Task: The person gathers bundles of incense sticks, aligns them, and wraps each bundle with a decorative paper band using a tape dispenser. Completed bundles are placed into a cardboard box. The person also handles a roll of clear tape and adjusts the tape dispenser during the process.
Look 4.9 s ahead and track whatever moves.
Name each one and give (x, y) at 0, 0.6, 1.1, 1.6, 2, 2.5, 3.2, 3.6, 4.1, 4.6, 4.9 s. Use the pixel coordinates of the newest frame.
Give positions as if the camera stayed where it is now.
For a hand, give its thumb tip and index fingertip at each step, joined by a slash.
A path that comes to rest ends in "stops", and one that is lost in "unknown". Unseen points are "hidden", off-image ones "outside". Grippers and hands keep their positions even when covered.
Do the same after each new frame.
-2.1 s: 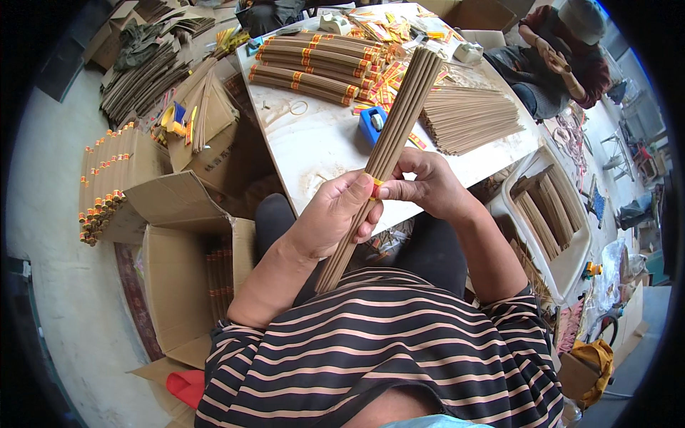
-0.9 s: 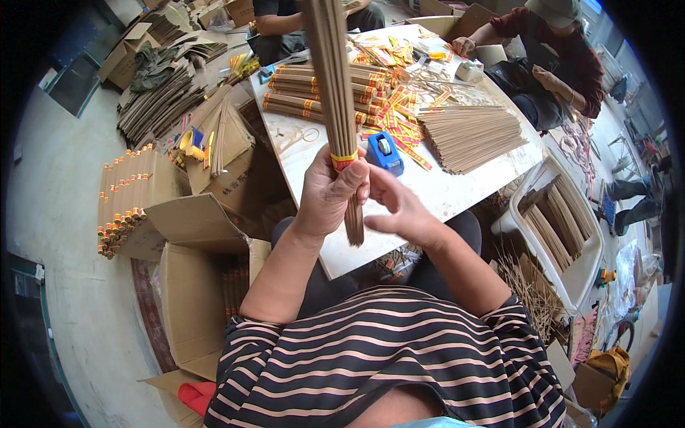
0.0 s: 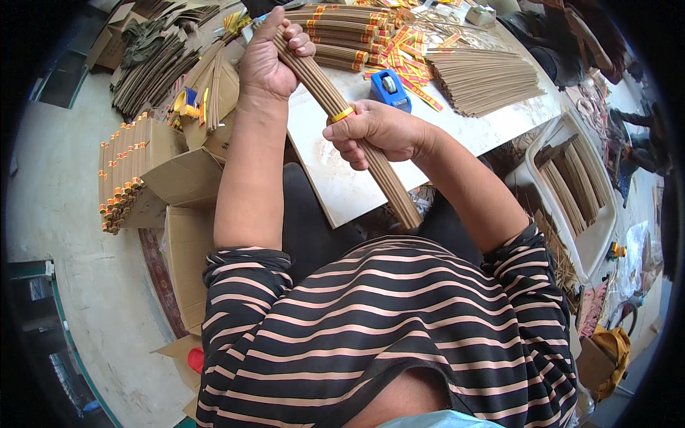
bundle of brown incense sticks: (342, 116) (351, 126) (354, 123) (353, 109) (354, 116) (331, 151) (327, 219) (332, 219) (342, 217) (368, 215) (352, 219)
left hand: (275, 9)/(280, 22) (306, 15)/(300, 34) (353, 39)/(331, 56) (388, 72)/(364, 84) (388, 80)/(370, 97) (395, 112)/(386, 103) (384, 193)/(368, 189) (387, 188)/(367, 192) (389, 199)/(381, 196) (400, 223)/(397, 220) (389, 207)/(381, 204)
right hand: (327, 134)/(348, 143) (344, 164)/(352, 151) (330, 153)/(339, 146) (337, 145)/(341, 139) (334, 146)/(343, 140) (379, 123)/(375, 77) (564, 411)/outside (580, 417)/outside (384, 170)/(395, 134) (371, 191)/(382, 188) (389, 136)/(395, 144)

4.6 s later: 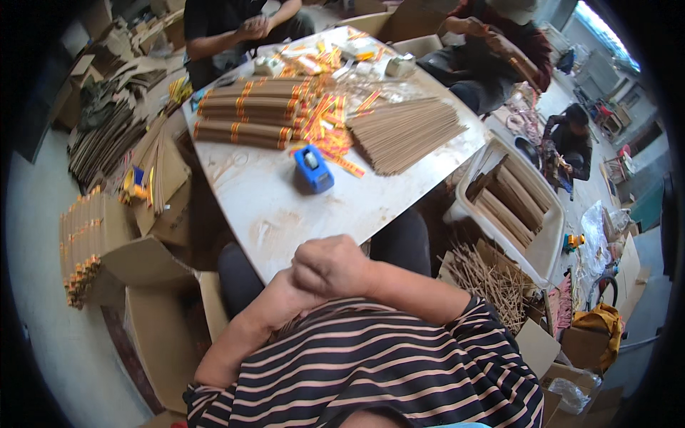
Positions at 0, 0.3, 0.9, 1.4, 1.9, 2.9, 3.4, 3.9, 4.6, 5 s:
bundle of brown incense sticks: (300, 291) (289, 295) (277, 277) (277, 275) (276, 276) (285, 302) (287, 303) (290, 300) (293, 291) (309, 279)
red and yellow paper band: hidden (337, 163) (338, 154) (348, 158) (343, 148) (292, 255) (298, 262) (302, 263) (305, 261) (312, 258)
left hand: (330, 294)/(327, 291) (319, 280)/(313, 277) (304, 262)/(297, 266) (304, 260)/(295, 264) (303, 260)/(295, 264) (320, 270)/(317, 259) (315, 266)/(320, 262) (292, 252)/(317, 271) (294, 256)/(314, 273) (316, 265)/(305, 246)
right hand: (299, 270)/(308, 266) (313, 213)/(320, 218) (340, 160)/(344, 154) (350, 150)/(350, 147) (347, 138)/(347, 139) (306, 256)/(311, 258) (309, 262)/(319, 265) (311, 264)/(323, 268) (310, 263)/(328, 246) (325, 268)/(327, 263)

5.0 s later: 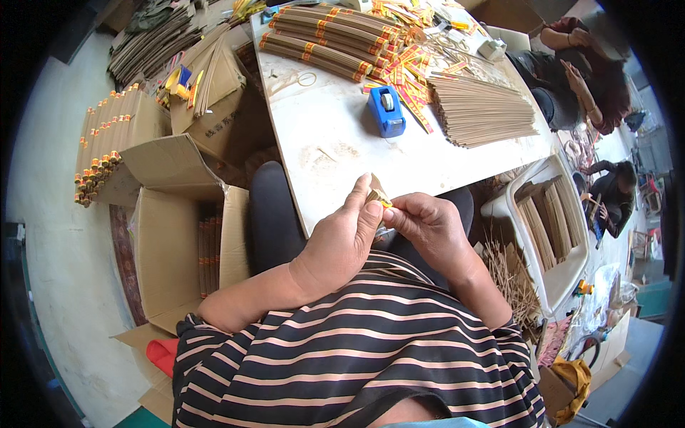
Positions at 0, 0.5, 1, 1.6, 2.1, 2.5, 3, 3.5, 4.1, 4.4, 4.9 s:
bundle of brown incense sticks: (362, 223) (371, 231) (380, 245) (380, 248) (373, 259) (365, 263) (367, 257) (355, 238) (351, 249) (349, 249) (352, 254)
red and yellow paper band: (381, 200) (385, 207) (401, 228) (397, 230) (399, 251) (399, 256) (403, 249) (380, 206) (380, 212) (380, 218) (388, 214)
left hand: (378, 209)/(365, 185) (389, 222)/(388, 182) (404, 227)/(381, 189) (404, 227)/(390, 201) (396, 237)/(398, 207) (385, 215)/(402, 212) (397, 228)/(400, 208) (376, 209)/(380, 208) (375, 206)/(386, 214) (368, 203)/(389, 218) (384, 214)/(393, 228)
right hand: (385, 215)/(385, 211) (394, 232)/(387, 224) (399, 253)/(395, 234) (403, 246)/(392, 232) (404, 250)/(396, 239) (407, 254)/(401, 249) (426, 240)/(414, 239) (382, 224)/(388, 228) (382, 226)/(395, 225) (384, 229)/(394, 218) (385, 239)/(388, 206)

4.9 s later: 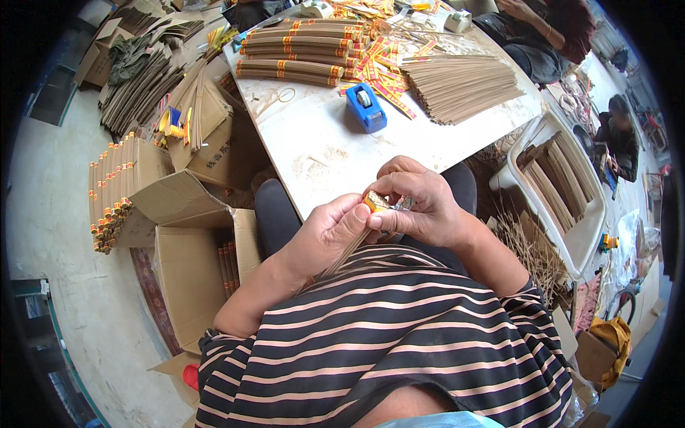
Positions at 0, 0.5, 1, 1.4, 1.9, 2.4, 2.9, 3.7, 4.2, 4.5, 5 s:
bundle of brown incense sticks: (345, 248) (353, 242) (309, 202) (318, 157) (330, 157) (327, 155) (328, 156) (329, 158) (319, 196) (316, 217) (318, 221)
red and yellow paper band: (371, 204) (377, 214) (334, 129) (358, 85) (370, 90) (370, 93) (366, 92) (366, 94) (364, 120) (366, 136) (367, 139)
blue tape dispenser: (365, 107) (365, 107) (365, 107) (370, 113) (372, 117) (374, 119) (374, 119) (373, 119) (366, 108) stops
left hand: (365, 205)/(382, 217) (372, 216)/(384, 230) (334, 122)/(341, 144) (360, 78)/(363, 93) (373, 88)/(375, 99) (373, 89)/(373, 101) (370, 85)/(369, 100) (368, 87)/(372, 97) (373, 126)/(373, 135) (381, 151)/(379, 152) (383, 156)/(380, 154)
right hand: (372, 228)/(370, 197) (376, 239)/(386, 209) (381, 113)/(379, 110) (369, 116)/(374, 117) (378, 116)/(381, 119) (384, 131)/(388, 137) (386, 132)/(389, 139) (387, 132)/(389, 138) (392, 132)/(393, 137) (379, 149)/(377, 150) (375, 149)/(383, 155)

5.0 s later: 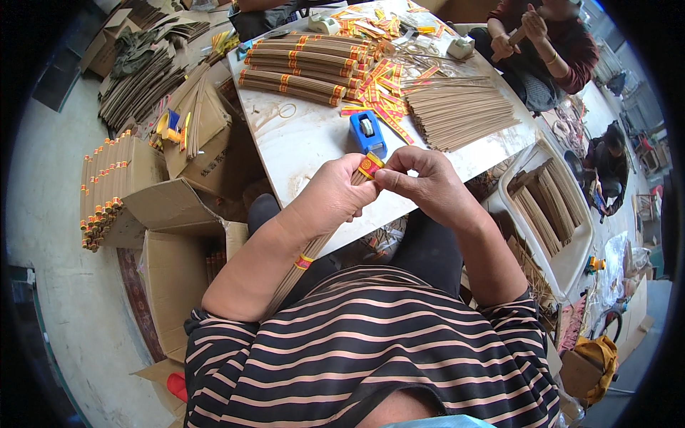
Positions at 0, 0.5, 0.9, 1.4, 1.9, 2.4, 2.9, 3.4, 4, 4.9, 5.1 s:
bundle of brown incense sticks: (316, 244) (320, 249) (333, 251) (338, 252) (337, 247) (291, 190) (289, 153) (425, 155) (337, 161) (333, 174) (337, 172)
red and yellow paper band: (369, 166) (369, 177) (373, 181) (373, 189) (364, 190) (282, 94) (295, 151) (305, 191) hidden hidden (353, 235)
left hand: (384, 184)/(380, 181) (384, 195)/(382, 191) (370, 177)/(385, 195) (363, 176)/(384, 169) (347, 167)/(386, 147) (287, 105)/(321, 77) (251, 78)/(240, 85) (284, 154)/(299, 153) (355, 123)/(327, 93) (341, 91)/(323, 69) (352, 98)/(334, 72)
right hand: (377, 177)/(384, 182) (375, 187)/(392, 190) (377, 197)/(395, 190) (379, 206)/(390, 186) (377, 191)/(371, 182) (373, 155)/(363, 154) (348, 206)/(340, 206) (418, 129)/(413, 121) (324, 181)/(328, 166) (306, 191)/(320, 163) (305, 191)/(308, 156)

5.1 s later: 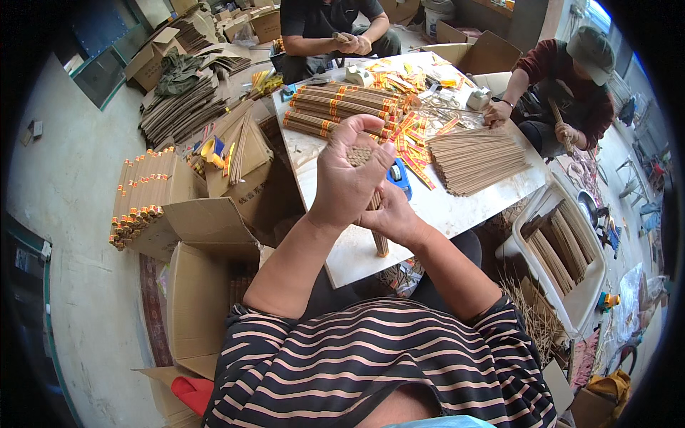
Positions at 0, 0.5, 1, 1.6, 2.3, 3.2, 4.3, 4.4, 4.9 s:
bundle of brown incense sticks: (372, 201) (361, 190) (364, 207) (367, 194) (368, 198) (354, 205) (349, 291) (357, 288) (350, 269)
left hand: (388, 143)/(376, 123) (394, 167)/(368, 137) (385, 169)/(379, 142) (396, 162)/(379, 166) (399, 172)/(380, 179) (395, 169)/(382, 171) (381, 246)/(389, 266) (383, 251)/(390, 271) (372, 239)/(378, 262)
right hand: (345, 216)/(348, 189) (345, 213)/(350, 184) (342, 228)/(339, 207) (347, 213)/(352, 196) (347, 211)/(350, 197) (370, 219)/(363, 173) (390, 256)/(381, 238) (389, 262)/(381, 245) (415, 166)/(421, 167)

